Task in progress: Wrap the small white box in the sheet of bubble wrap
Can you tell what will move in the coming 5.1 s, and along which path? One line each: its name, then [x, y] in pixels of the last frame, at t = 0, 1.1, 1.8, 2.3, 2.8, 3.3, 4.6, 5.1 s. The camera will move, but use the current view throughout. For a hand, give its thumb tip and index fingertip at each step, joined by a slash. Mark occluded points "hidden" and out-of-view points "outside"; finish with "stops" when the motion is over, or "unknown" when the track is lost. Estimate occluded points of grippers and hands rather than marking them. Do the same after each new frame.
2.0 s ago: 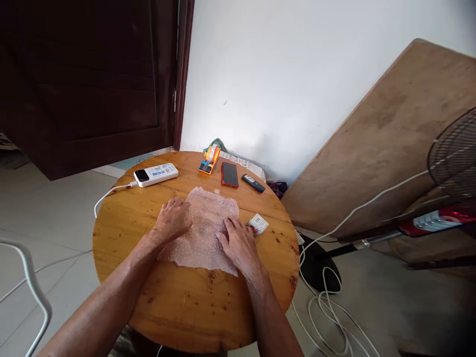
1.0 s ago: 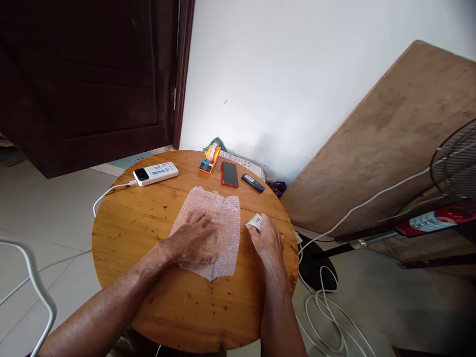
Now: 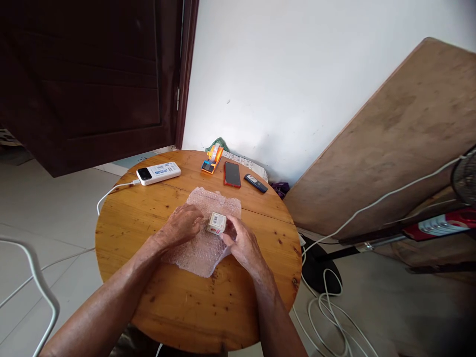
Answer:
left hand: [198, 220]/[203, 221] [198, 221]/[201, 223] [198, 220]/[202, 221] [196, 219]/[202, 219] [209, 229]/[205, 220] [201, 219]/[206, 223] [202, 219]/[209, 214] [195, 216]/[206, 209]
right hand: [225, 234]/[223, 215] [227, 231]/[224, 218] [206, 286]/[209, 273] [215, 261]/[212, 265] [222, 235]/[220, 240] [216, 234]/[215, 218] [217, 240]/[213, 220] [213, 253]/[211, 232]

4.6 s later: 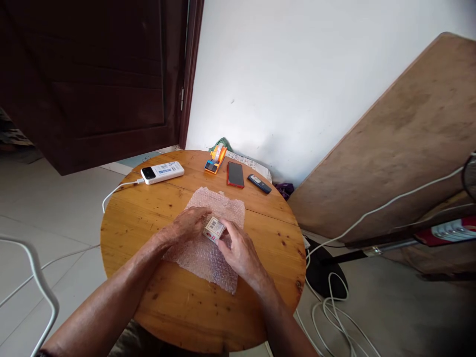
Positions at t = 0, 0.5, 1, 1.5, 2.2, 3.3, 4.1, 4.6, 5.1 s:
pink bubble wrap sheet: [210, 240] [210, 240] [211, 236] [212, 224] [217, 220] stops
left hand: [206, 219]/[213, 214] [198, 216]/[210, 210] [206, 229]/[220, 216] [212, 234]/[221, 218] [209, 223]/[212, 212] stops
right hand: [221, 240]/[217, 220] [217, 254]/[215, 232] [209, 277]/[204, 273] [223, 258]/[215, 262] [226, 219]/[222, 223] [231, 227]/[225, 219] [223, 224]/[219, 216] [221, 224]/[218, 219] [223, 223]/[220, 215]

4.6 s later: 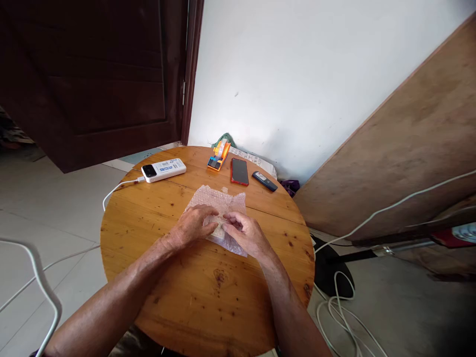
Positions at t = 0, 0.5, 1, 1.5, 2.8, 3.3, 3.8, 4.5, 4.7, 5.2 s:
left hand: [212, 223]/[218, 216] [213, 223]/[218, 215] [200, 216]/[208, 205] [191, 214]/[198, 206] [194, 216]/[192, 216] [197, 213]/[192, 216] [212, 213]/[206, 216] [208, 223]/[216, 223] [211, 224]/[217, 225] [213, 226]/[220, 222]
right hand: [224, 224]/[221, 218] [227, 223]/[223, 215] [220, 226]/[217, 227] [221, 228]/[209, 220] [218, 228]/[206, 217] [217, 228]/[207, 218] [218, 229]/[207, 218] [219, 230]/[213, 217] [224, 227]/[216, 216] [230, 222]/[222, 217]

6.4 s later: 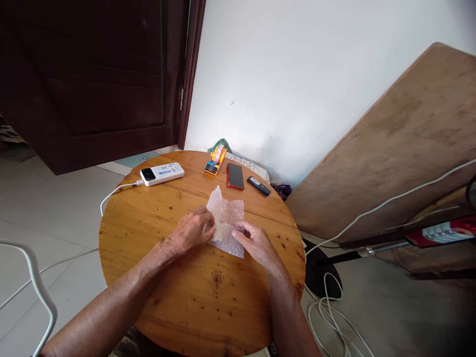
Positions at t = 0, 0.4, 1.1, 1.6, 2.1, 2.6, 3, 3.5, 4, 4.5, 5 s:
right hand: [233, 231]/[230, 229] [239, 226]/[238, 232] [234, 227]/[234, 233] [231, 229]/[232, 237] [231, 227]/[231, 234] [231, 227]/[231, 235] [231, 228]/[230, 233] [232, 228]/[231, 215] [232, 228]/[228, 230] stops

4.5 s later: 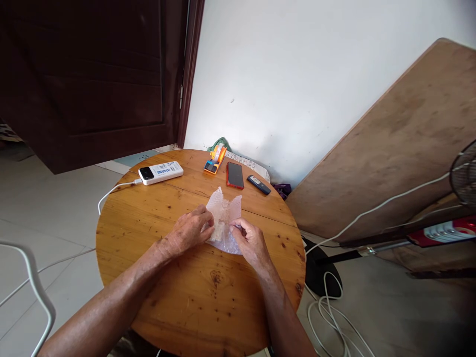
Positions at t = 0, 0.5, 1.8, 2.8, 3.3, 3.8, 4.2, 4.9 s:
left hand: [208, 227]/[211, 228] [208, 227]/[210, 228] [208, 228]/[212, 229] [213, 231]/[216, 230] [213, 231]/[215, 231] [212, 231]/[215, 232] [213, 232]/[214, 232] [215, 236]/[215, 234]
right hand: [232, 227]/[228, 231] [233, 226]/[229, 228] [225, 225]/[222, 227] [228, 224]/[226, 227] [229, 225]/[226, 224] [226, 232]/[222, 222] [224, 245]/[219, 225] [228, 232]/[221, 222]

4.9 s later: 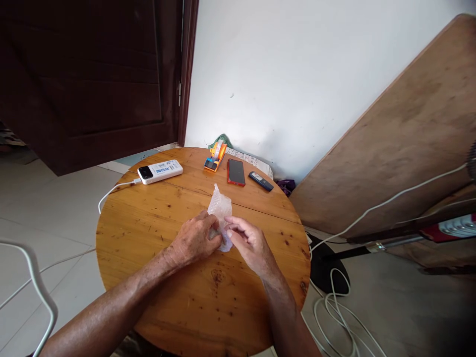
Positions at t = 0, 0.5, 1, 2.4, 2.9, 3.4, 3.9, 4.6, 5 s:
pink bubble wrap sheet: [220, 217] [220, 215] [221, 218] [222, 222] [222, 220] [222, 219] [224, 220] [219, 243] [220, 243]
left hand: [215, 235]/[216, 232] [224, 231]/[215, 232] [213, 233]/[214, 230] [215, 235]/[222, 208] [215, 236]/[225, 225] [215, 236]/[226, 224] [214, 234]/[223, 228] [213, 234]/[217, 230] [214, 244]/[219, 235]
right hand: [228, 231]/[222, 220] [230, 237]/[219, 217] [245, 221]/[240, 216] [227, 215]/[223, 212] [235, 210]/[233, 207] [222, 208]/[224, 208] [224, 214]/[225, 213] [226, 251]/[218, 238] [229, 247]/[220, 236]

